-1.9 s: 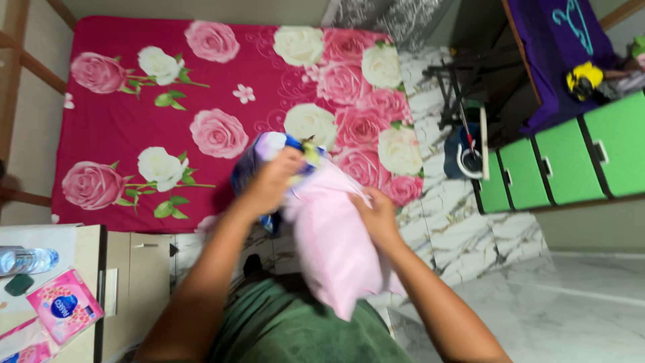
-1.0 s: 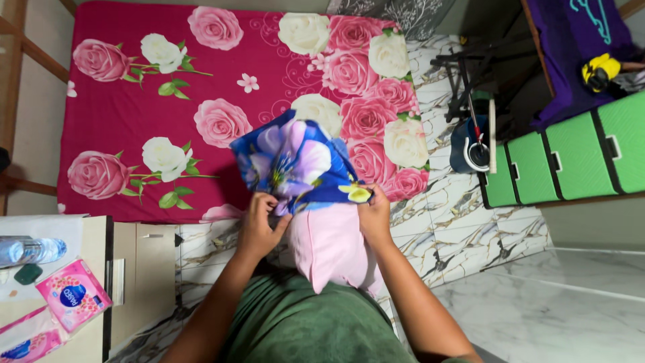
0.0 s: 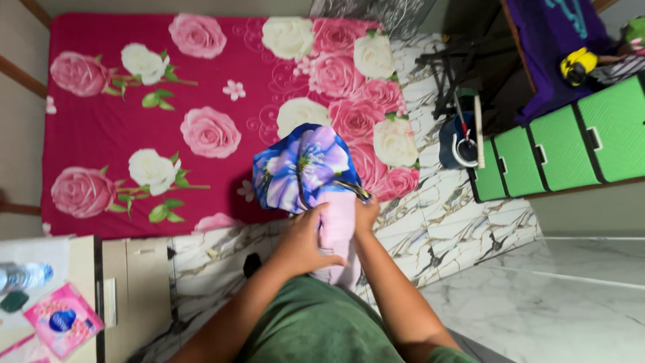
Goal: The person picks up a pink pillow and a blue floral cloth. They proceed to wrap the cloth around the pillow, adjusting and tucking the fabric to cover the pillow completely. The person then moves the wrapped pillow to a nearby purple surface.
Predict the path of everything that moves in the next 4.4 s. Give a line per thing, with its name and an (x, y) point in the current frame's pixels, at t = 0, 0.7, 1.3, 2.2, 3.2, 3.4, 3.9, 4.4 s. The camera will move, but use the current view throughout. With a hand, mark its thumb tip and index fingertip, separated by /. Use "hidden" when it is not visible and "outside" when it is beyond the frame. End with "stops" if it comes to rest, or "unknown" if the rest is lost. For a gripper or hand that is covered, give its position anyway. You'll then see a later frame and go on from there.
pink pillow: (338, 232) (320, 226) (301, 217) (296, 225) (291, 247) (288, 249) (283, 244) (280, 246)
blue floral pillowcase: (305, 169) (275, 165) (335, 138) (326, 135) (296, 160) (300, 171) (297, 157) (286, 168)
left hand: (330, 244)/(320, 211) (318, 222)/(322, 202) (295, 178)/(301, 166) (272, 177)/(266, 168) (262, 180)/(249, 169) (256, 189)/(249, 180) (249, 182)/(250, 167) (260, 199)/(265, 183)
right hand: (358, 196)/(360, 191) (321, 224)/(326, 196) (320, 193)/(333, 175) (327, 200)/(332, 195) (341, 203)/(346, 185) (336, 221)/(343, 192) (322, 205)/(327, 197) (316, 205)/(330, 199)

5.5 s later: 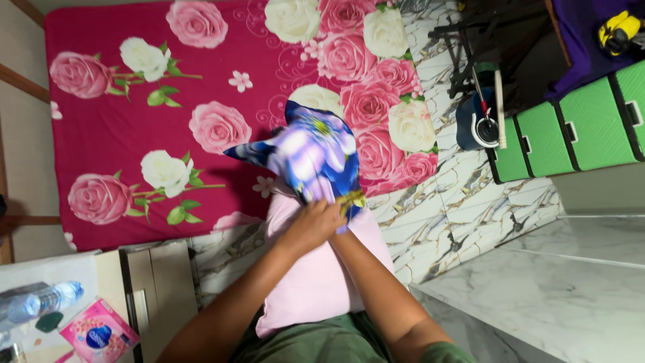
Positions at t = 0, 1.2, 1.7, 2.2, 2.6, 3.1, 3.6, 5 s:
pink pillow: (321, 262) (331, 237) (350, 216) (326, 244) (349, 250) (414, 248) (492, 217) outside
blue floral pillowcase: (310, 159) (321, 114) (395, 45) (338, 125) (360, 145) (453, 169) (516, 136) outside
left hand: (331, 225)/(338, 219) (260, 176)/(260, 165) (322, 134)/(298, 78) (310, 137)/(309, 116) (313, 172)/(315, 147) (405, 184)/(414, 173) (478, 162)/(487, 143) outside
right hand: (313, 199)/(319, 191) (355, 165)/(355, 158) (392, 142)/(380, 124) (376, 190)/(362, 179) (407, 206)/(397, 199) (476, 237)/(463, 230) (526, 196)/(518, 198) outside

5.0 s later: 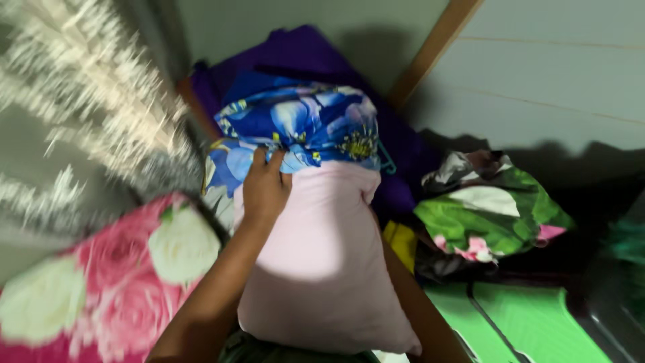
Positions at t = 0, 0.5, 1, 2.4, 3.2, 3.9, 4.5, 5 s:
pink pillow: (317, 252) (306, 209) (296, 196) (293, 158) (284, 159) (287, 161) (277, 186) (265, 189)
blue floral pillowcase: (297, 129) (349, 88) (350, 100) (361, 101) (373, 102) (337, 93) (347, 144) (338, 124)
left hand: (287, 167)/(284, 149) (333, 123)/(344, 106) (339, 127)/(349, 112) (307, 95)/(313, 90) (280, 133)/(283, 128) (261, 137)/(277, 133) (285, 117)/(288, 119) (280, 117)/(288, 116)
right hand: (343, 202)/(340, 202) (340, 212)/(340, 216) (334, 208)/(337, 213) (308, 104)/(339, 98) (336, 128)/(344, 129) (368, 142)/(376, 132) (359, 211)/(365, 212) (360, 200)/(366, 202)

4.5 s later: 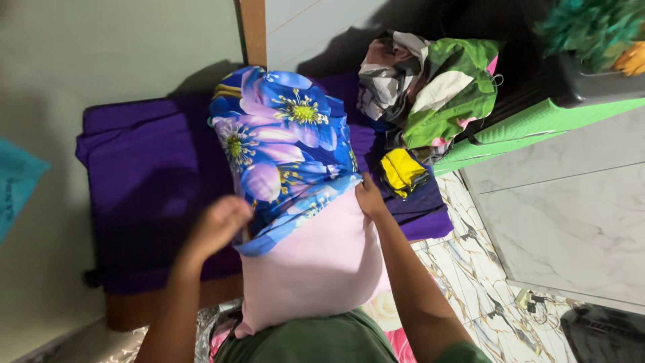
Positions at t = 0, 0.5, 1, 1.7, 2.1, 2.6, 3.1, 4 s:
pink pillow: (312, 254) (308, 266) (300, 261) (289, 272) (290, 262) (269, 273) (280, 267) (214, 277)
blue floral pillowcase: (284, 156) (268, 159) (252, 162) (234, 166) (230, 160) (235, 164) (235, 165) (258, 165)
left hand: (251, 220)/(248, 215) (238, 221)/(235, 210) (241, 211)/(230, 196) (329, 215)/(331, 206) (270, 217)/(260, 191) (334, 227)/(336, 224) (198, 210)/(187, 208) (215, 212)/(200, 198)
right hand: (360, 183)/(360, 177) (352, 177)/(353, 172) (335, 179)/(328, 179) (296, 205)/(293, 187) (300, 218)/(313, 183) (297, 230)/(292, 216) (323, 181)/(328, 168) (314, 205)/(319, 206)

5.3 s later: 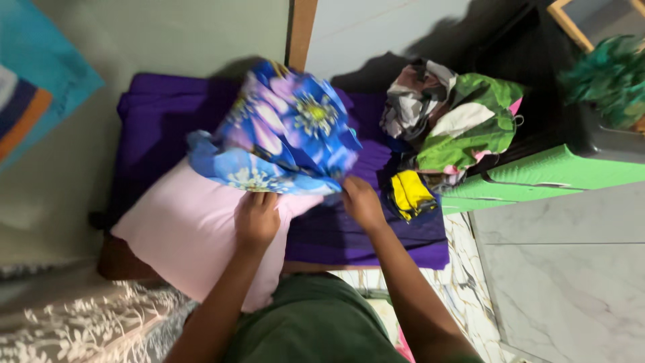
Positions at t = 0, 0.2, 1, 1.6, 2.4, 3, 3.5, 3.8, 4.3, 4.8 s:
pink pillow: (207, 232) (197, 219) (217, 223) (217, 216) (195, 211) (202, 221) (184, 227) (185, 228) (169, 236) (168, 174)
blue floral pillowcase: (282, 131) (297, 141) (304, 142) (305, 138) (329, 168) (317, 162) (304, 187) (304, 190) (293, 182) (302, 171)
left hand: (271, 204)/(274, 189) (260, 190)/(259, 186) (316, 196)/(306, 174) (318, 192)/(314, 179) (273, 166)/(276, 157) (304, 192)/(286, 179) (240, 253)/(231, 238) (242, 230)/(216, 216) (190, 190)/(192, 187) (230, 241)/(224, 222)
right hand: (343, 193)/(344, 189) (315, 222)/(317, 218) (374, 167)/(374, 166) (345, 186)/(348, 177) (352, 230)/(356, 229) (349, 192)/(360, 180) (365, 185)/(375, 171) (338, 187)/(344, 170) (338, 190)/(345, 176) (352, 192)/(350, 182)

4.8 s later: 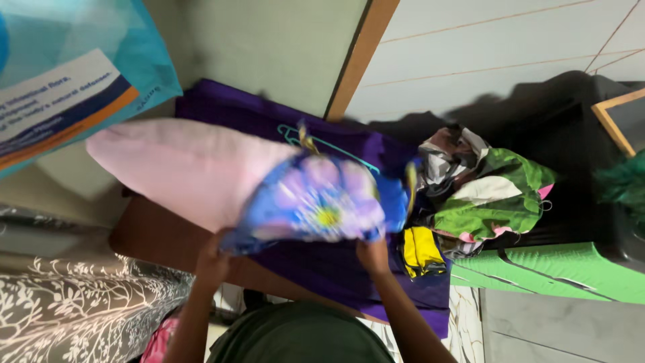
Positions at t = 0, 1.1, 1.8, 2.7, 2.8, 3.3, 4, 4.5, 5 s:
pink pillow: (197, 169) (172, 208) (223, 191) (227, 218) (229, 220) (230, 228) (257, 222) (281, 211) (298, 227)
blue floral pillowcase: (317, 200) (324, 215) (338, 206) (329, 156) (333, 159) (335, 169) (305, 106) (242, 94) (232, 133)
left hand: (231, 247)/(232, 227) (238, 206)/(241, 204) (245, 202)/(238, 195) (254, 178)/(252, 177) (247, 172)/(244, 166) (275, 174)/(278, 147) (244, 131)/(238, 114) (192, 153)/(181, 142) (233, 193)/(232, 192)
right hand: (360, 232)/(360, 223) (364, 212)/(381, 197) (315, 169)/(337, 165) (273, 168)/(273, 168) (282, 169)/(287, 171) (303, 216)/(319, 204) (314, 258)/(317, 245) (313, 313)/(308, 301) (262, 282)/(277, 240)

